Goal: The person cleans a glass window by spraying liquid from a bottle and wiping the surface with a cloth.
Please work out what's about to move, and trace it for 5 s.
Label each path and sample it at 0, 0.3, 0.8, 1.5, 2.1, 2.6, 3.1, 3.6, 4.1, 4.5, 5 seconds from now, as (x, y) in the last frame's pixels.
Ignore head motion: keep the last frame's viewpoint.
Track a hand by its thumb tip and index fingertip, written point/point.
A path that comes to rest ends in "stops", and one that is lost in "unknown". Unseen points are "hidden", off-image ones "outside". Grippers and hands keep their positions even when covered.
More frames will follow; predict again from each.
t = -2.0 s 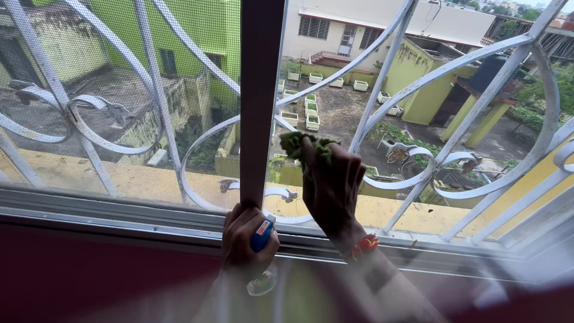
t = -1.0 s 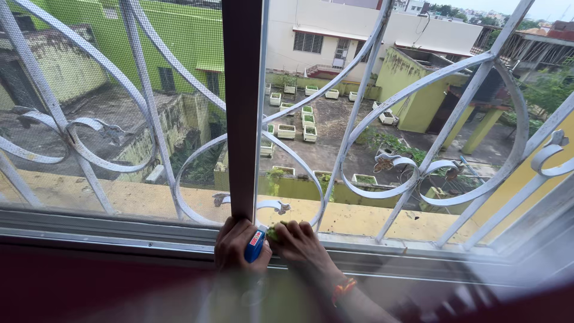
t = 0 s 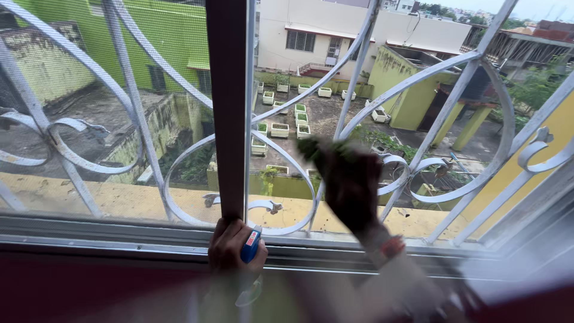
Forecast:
clear spray bottle with blue nozzle: (249, 272) (250, 274) (246, 267) (247, 273) (259, 234) (256, 231) (259, 231) (260, 230) (265, 243) (276, 243) (286, 202)
green cleaning cloth: (321, 151) (279, 163) (349, 32) (334, 112) (298, 187) (295, 216) (300, 171) (398, 192) (299, 212) (436, 206) (402, 98)
left hand: (258, 242)/(252, 235) (259, 243)/(253, 235) (256, 248)/(250, 240) (257, 238)/(249, 233) (270, 197)/(262, 190) (266, 193)/(259, 188) (270, 199)/(260, 193) (272, 204)/(261, 194) (276, 214)/(269, 207) (290, 214)/(285, 204) (305, 173)/(297, 167)
right hand: (327, 168)/(323, 154) (291, 185)/(288, 165) (332, 66)/(340, 52) (330, 137)/(327, 116) (313, 201)/(296, 181) (308, 218)/(299, 213) (308, 187)/(301, 169) (392, 201)/(392, 189) (316, 221)/(304, 208) (422, 208)/(443, 202) (404, 122)/(407, 92)

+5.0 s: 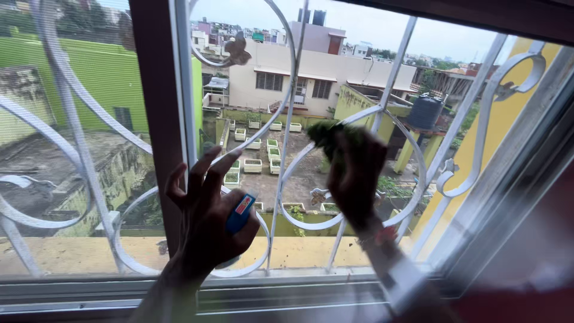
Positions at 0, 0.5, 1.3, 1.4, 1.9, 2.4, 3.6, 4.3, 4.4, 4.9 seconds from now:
clear spray bottle with blue nozzle: (231, 242) (200, 207) (203, 212) (202, 212) (206, 215) (205, 185) (291, 78) (245, 76) (271, 72) (310, 70)
green cleaning cloth: (332, 138) (253, 232) (252, 174) (253, 143) (238, 108) outside outside outside outside outside
left hand: (248, 213)/(241, 207) (218, 168)/(212, 158) (220, 176)/(216, 163) (217, 173)/(219, 158) (220, 177)/(217, 170) (231, 146)/(227, 129) outside outside outside outside
right hand: (337, 158)/(335, 133) (265, 231)/(263, 211) (248, 188)/(247, 177) (263, 148)/(257, 136) (246, 114)/(229, 104) (378, 8)/outside outside outside outside outside

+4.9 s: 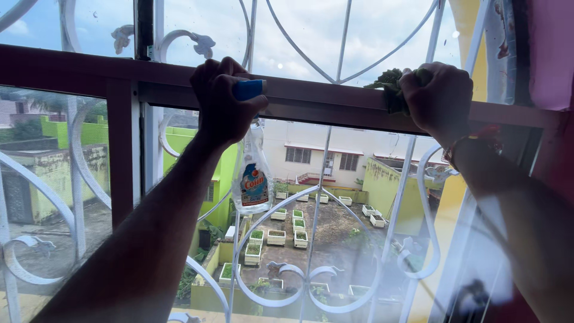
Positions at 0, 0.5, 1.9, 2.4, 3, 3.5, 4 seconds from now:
green cleaning cloth: (395, 90) (398, 84) (397, 87) (402, 89) (401, 87) (401, 88) (406, 84)
left hand: (261, 101)/(247, 92) (262, 99)/(246, 89) (263, 105)/(250, 97) (265, 107)/(244, 96) (265, 110)/(249, 104) (266, 108)/(249, 100) (267, 106)/(248, 93)
right hand: (406, 70)/(418, 88) (415, 69)/(423, 84) (417, 72)/(420, 81) (426, 73)/(427, 88) (424, 72)/(427, 88) (425, 73)/(426, 92) (432, 76)/(435, 92)

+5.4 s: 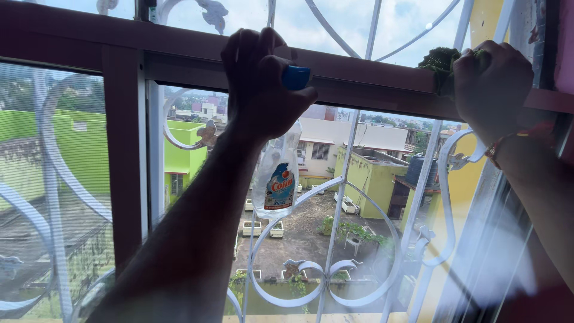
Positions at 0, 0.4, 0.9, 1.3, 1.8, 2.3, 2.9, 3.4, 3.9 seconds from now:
clear spray bottle with blue nozzle: (279, 164) (264, 171) stops
green cleaning cloth: (444, 70) (347, 77) (513, 89) (525, 96) (399, 79) (374, 75) (327, 72) (322, 72) (328, 73)
left hand: (307, 87)/(286, 74) (295, 99)/(277, 90) (298, 98)/(280, 91) (297, 99)/(278, 92) (294, 99)/(274, 94) (294, 98)/(276, 86) (298, 95)/(277, 76) (297, 102)/(276, 87) (297, 98)/(276, 93)
right hand: (469, 62)/(473, 64) (357, 75)/(373, 68) (528, 97)/(540, 98) (531, 101)/(548, 97) (399, 84)/(418, 70) (376, 81)/(395, 70) (320, 77)/(339, 65) (318, 71)/(340, 61) (319, 76)/(343, 58)

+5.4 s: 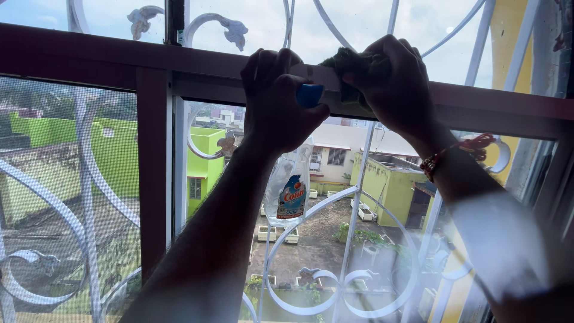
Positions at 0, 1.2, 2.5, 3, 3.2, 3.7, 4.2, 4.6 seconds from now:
green cleaning cloth: (354, 74) (353, 66) (486, 95) (444, 65) (419, 78) (421, 83) (431, 69) (484, 85)
right hand: (346, 79)/(370, 60) (345, 72)/(368, 58) (505, 122)/(520, 91) (435, 58)/(452, 59) (414, 73)/(436, 70) (416, 75)/(438, 74) (430, 63)/(446, 67) (478, 81)/(492, 78)

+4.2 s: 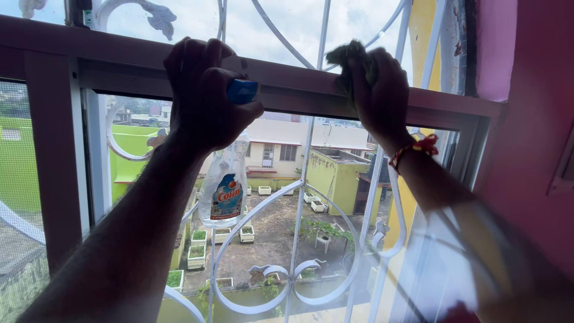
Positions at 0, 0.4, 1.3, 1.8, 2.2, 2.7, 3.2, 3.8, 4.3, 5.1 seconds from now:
green cleaning cloth: (351, 67) (394, 82) (380, 78) (378, 63) (383, 70) (380, 70) (377, 70) stops
right hand: (349, 61)/(363, 65) (389, 78)/(399, 75) (379, 74)/(394, 75) (379, 53)/(391, 64) (381, 66)/(394, 68) (377, 67)/(392, 66) (380, 62)/(389, 63) (381, 76)/(392, 70) (377, 75)/(386, 70) (372, 78)/(380, 73)

